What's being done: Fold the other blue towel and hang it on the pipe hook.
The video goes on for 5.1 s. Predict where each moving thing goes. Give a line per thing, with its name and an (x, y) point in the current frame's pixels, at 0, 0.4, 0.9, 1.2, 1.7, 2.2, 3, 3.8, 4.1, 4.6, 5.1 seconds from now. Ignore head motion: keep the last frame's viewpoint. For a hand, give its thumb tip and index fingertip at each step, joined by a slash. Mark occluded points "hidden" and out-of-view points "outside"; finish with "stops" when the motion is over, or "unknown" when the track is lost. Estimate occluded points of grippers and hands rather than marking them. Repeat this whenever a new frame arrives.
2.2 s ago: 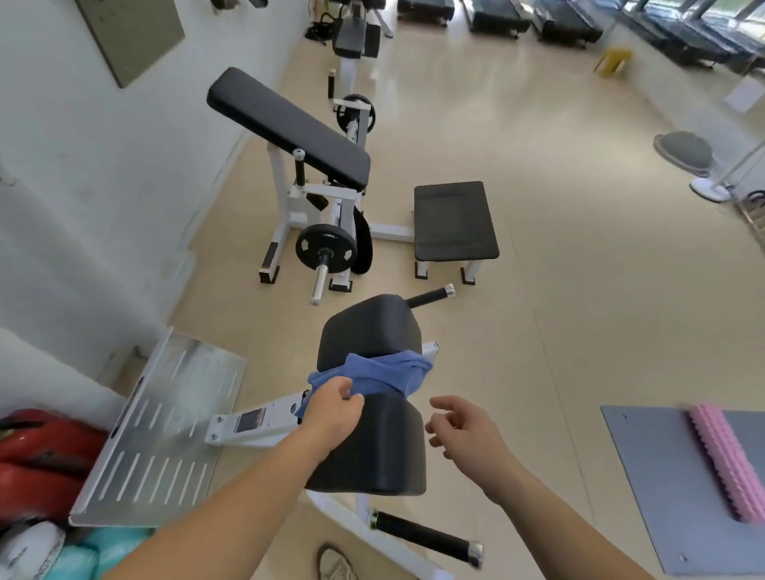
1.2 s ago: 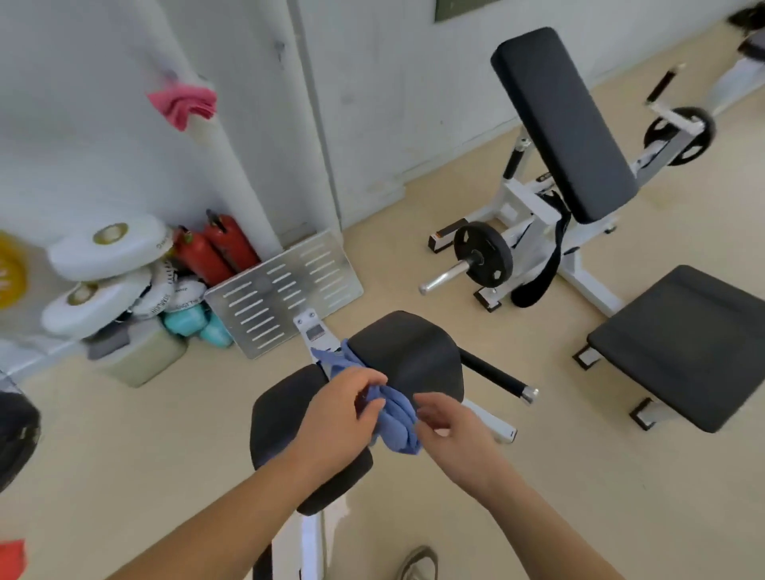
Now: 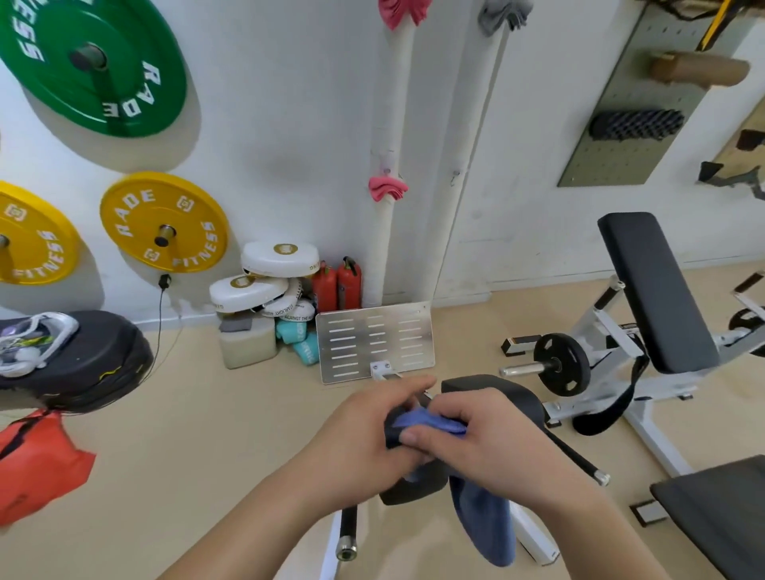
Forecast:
blue towel: (469, 484) (483, 396) (515, 246) (499, 314) (481, 422) (483, 430) (411, 389) (409, 398) (424, 381) (499, 321) (572, 315)
left hand: (431, 446)/(445, 376) (450, 336)/(448, 339) (455, 208)/(454, 204) (421, 325)/(438, 312) (407, 445)/(422, 448) (416, 440)/(429, 448) (354, 365)/(357, 375) (373, 387)/(373, 387) (403, 355)/(393, 356) (502, 304)/(496, 300) (558, 306)/(544, 292)
right hand: (405, 430)/(445, 445) (521, 375)/(546, 375) (567, 212)/(569, 217) (541, 313)/(553, 321) (531, 399)/(536, 416) (532, 409)/(535, 422) (445, 351)/(445, 356) (441, 361)/(441, 365) (465, 357)/(464, 360) (513, 325)/(490, 302) (564, 270)/(569, 273)

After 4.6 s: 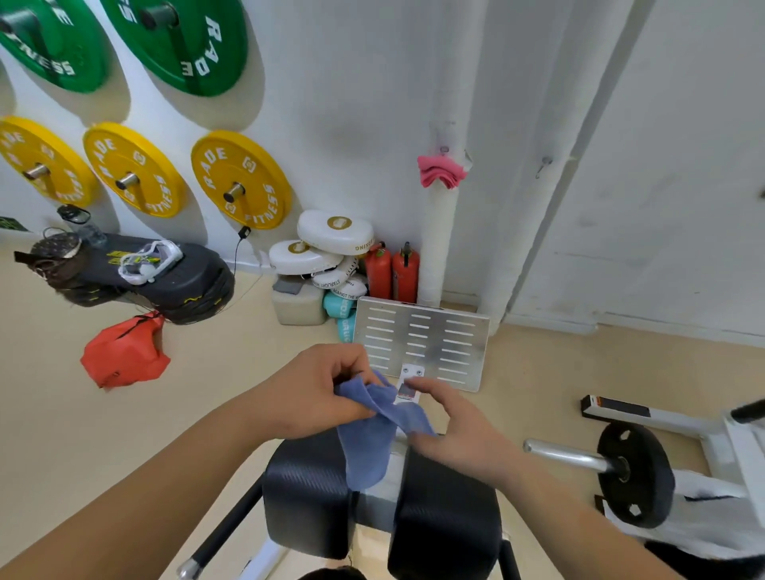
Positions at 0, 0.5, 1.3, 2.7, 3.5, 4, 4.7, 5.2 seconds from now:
blue towel: (373, 425) (458, 485) (463, 472) (405, 492) (366, 431) (332, 366) (288, 472) (313, 458)
left hand: (371, 405)/(359, 396) (453, 453)/(435, 417) (373, 410)/(361, 408) (325, 445)/(294, 437) (279, 383)/(280, 384) (251, 325)/(260, 326) (198, 485)/(193, 490) (266, 415)/(267, 418)
right hand: (413, 434)/(405, 383) (482, 395)/(481, 407) (563, 409)/(557, 418) (565, 499)/(559, 482) (494, 450)/(486, 452) (440, 362)/(427, 362) (370, 521)/(366, 520) (384, 440)/(382, 437)

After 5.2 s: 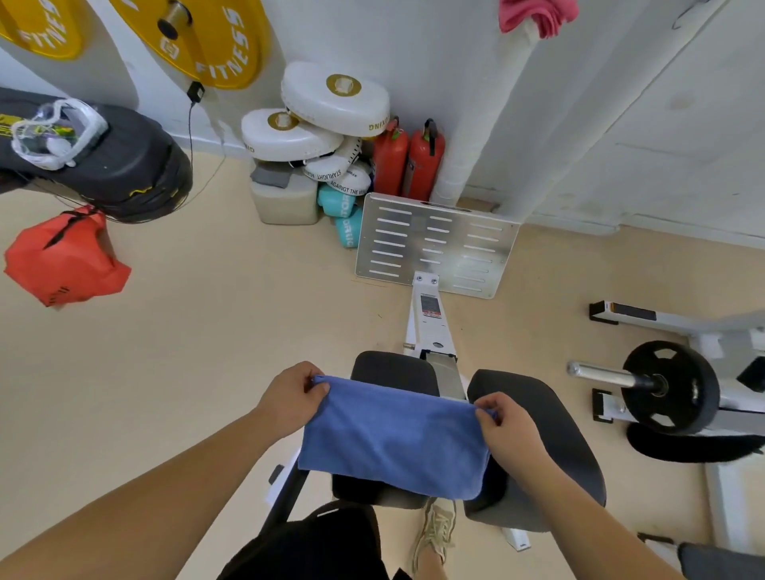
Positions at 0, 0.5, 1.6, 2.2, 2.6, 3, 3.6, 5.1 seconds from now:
blue towel: (394, 437) (376, 430) (411, 423) (416, 436) (418, 428) (428, 433) (426, 462) (113, 63)
left hand: (321, 384)/(322, 388) (343, 398)/(338, 413) (454, 417)/(442, 420) (404, 438)/(386, 434) (406, 433)/(390, 405) (424, 439)/(396, 410) (422, 478)/(419, 441) (67, 72)/(65, 28)
right hand: (478, 410)/(475, 405) (418, 430)/(423, 405) (475, 446)/(451, 427) (427, 448)/(422, 401) (429, 462)/(411, 439) (468, 442)/(441, 430) (444, 492)/(413, 420) (175, 71)/(190, 2)

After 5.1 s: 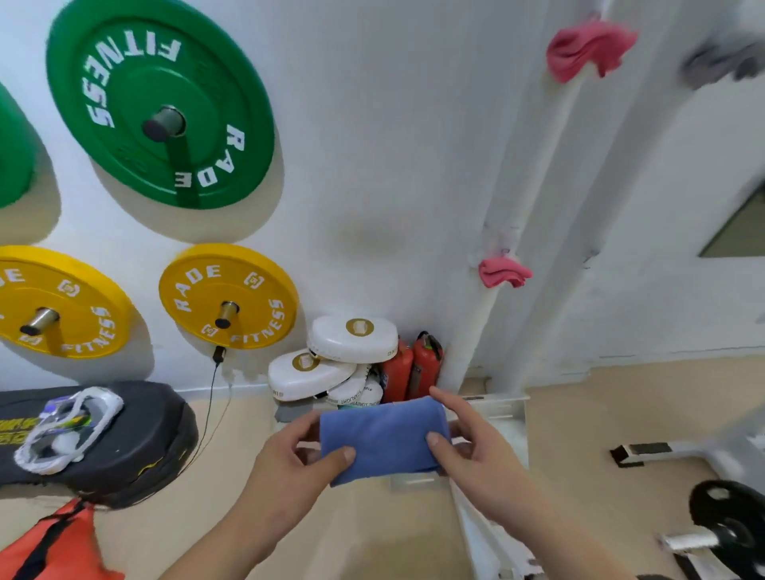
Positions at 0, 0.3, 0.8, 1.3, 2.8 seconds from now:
blue towel: (385, 439) (453, 338) (563, 256) (610, 250) (592, 264)
left hand: (351, 453)/(348, 423) (426, 330)/(419, 310) (527, 252)/(536, 238) (586, 248)/(582, 242) (581, 272)/(593, 258)
right hand: (429, 434)/(430, 388) (488, 346)/(491, 321) (600, 260)/(606, 242) (629, 251)/(639, 239) (607, 260)/(594, 265)

